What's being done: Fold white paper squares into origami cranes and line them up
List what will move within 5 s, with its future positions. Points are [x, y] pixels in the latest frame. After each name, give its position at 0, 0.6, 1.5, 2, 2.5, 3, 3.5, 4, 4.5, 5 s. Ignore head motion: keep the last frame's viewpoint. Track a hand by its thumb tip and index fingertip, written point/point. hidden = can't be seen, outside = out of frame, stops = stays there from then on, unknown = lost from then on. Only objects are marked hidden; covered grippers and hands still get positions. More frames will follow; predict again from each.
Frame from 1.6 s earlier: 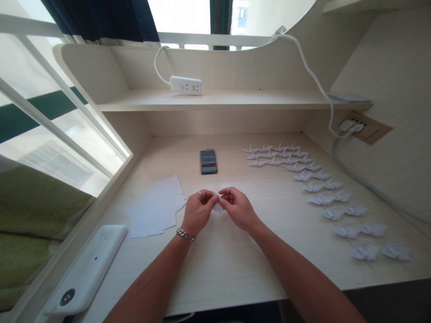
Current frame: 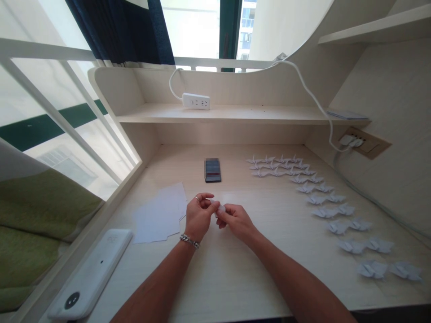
partly folded white origami paper: [220, 210] [217, 210] [225, 203] [230, 204] [228, 202] [229, 200] [229, 201] [227, 206] [225, 203] [228, 201]
left hand: [220, 202]/[213, 197] [216, 196]/[214, 193] [223, 204]/[222, 202] [225, 210]/[228, 213] [222, 208]/[226, 210] [230, 207]/[227, 208] [228, 209]/[226, 213] [226, 204]/[222, 211] [224, 202]/[221, 207] [225, 206]/[226, 200]
right hand: [216, 210]/[218, 220] [219, 207]/[215, 216] [227, 198]/[221, 206] [232, 194]/[228, 202] [227, 202]/[226, 199] [227, 200]/[228, 197] [226, 203]/[228, 201] [225, 204]/[230, 197] [228, 201]/[231, 199] [228, 200]/[227, 207]

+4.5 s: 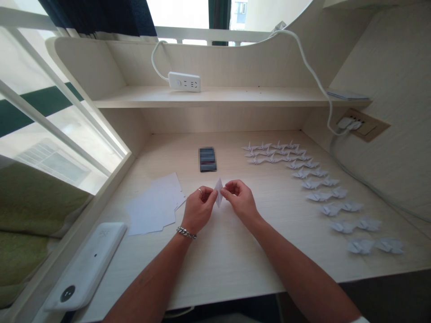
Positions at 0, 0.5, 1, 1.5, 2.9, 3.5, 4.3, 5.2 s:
left hand: [218, 191]/[216, 196] [219, 195]/[220, 189] [217, 194]/[218, 191] [219, 199]/[220, 200] [223, 205]/[219, 204] [219, 198]/[215, 205] [220, 193]/[217, 199] [215, 191]/[211, 188]
right hand: [222, 190]/[225, 187] [222, 189]/[221, 195] [220, 190]/[216, 193] [223, 187]/[220, 196] [221, 193]/[225, 188] [221, 195]/[222, 186] [219, 195]/[223, 188] [223, 190]/[223, 191]

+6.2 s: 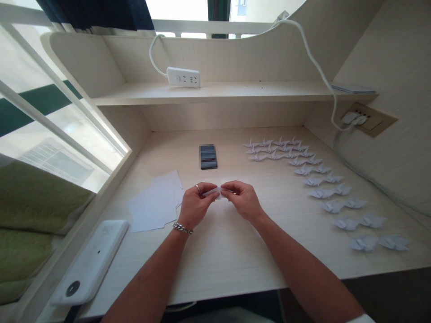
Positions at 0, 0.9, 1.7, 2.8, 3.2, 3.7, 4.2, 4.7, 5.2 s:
left hand: [220, 193]/[217, 189] [221, 197]/[220, 197] [219, 197]/[221, 197] [220, 195]/[218, 193] [220, 197]/[215, 193] [218, 197]/[215, 194] [217, 198]/[216, 194] [217, 196]/[212, 192] [216, 196]/[211, 192]

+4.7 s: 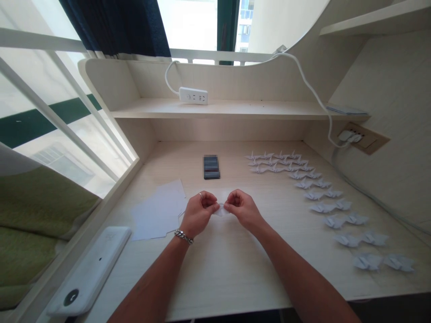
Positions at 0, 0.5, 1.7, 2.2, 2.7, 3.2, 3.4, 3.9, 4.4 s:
left hand: [220, 206]/[215, 202] [219, 206]/[215, 202] [220, 201]/[217, 194] [224, 205]/[223, 204] [223, 207]/[222, 206] [221, 206]/[222, 206] [222, 207]/[222, 207] [222, 206]/[220, 202] [222, 205]/[220, 202]

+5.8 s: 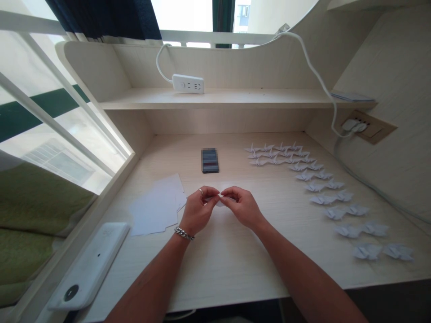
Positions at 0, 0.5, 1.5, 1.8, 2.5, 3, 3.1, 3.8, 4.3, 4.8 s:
partly folded white origami paper: [220, 200] [220, 203] [218, 200] [219, 191] [221, 191] [219, 193] [219, 193] [221, 201] stops
left hand: [220, 197]/[219, 194] [219, 200]/[218, 199] [214, 190]/[213, 187] [222, 196]/[220, 196] [220, 196]/[219, 196] [220, 196]/[218, 190] [220, 196]/[219, 190] [222, 200]/[221, 199] stops
right hand: [221, 198]/[221, 196] [222, 199]/[221, 203] [222, 198]/[223, 202] [224, 192]/[224, 194] [223, 194]/[225, 185] [224, 194]/[221, 189] [224, 194]/[220, 189] [222, 200]/[221, 198] stops

